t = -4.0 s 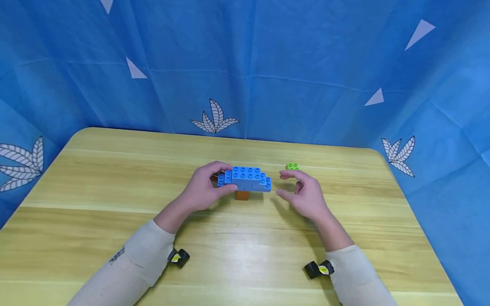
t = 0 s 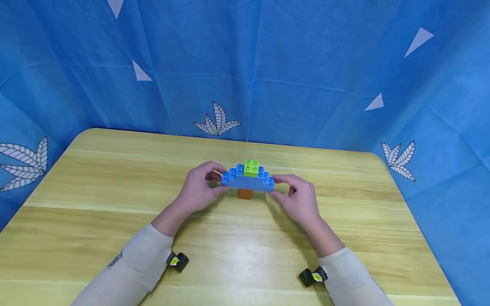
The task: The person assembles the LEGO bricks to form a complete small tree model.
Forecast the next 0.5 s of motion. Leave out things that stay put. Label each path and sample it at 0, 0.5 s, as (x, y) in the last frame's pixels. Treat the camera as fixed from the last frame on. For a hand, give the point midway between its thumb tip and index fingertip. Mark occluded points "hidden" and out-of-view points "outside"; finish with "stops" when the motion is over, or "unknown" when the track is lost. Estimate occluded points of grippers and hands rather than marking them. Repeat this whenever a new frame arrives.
small lime green LEGO brick: (251, 168) (249, 154)

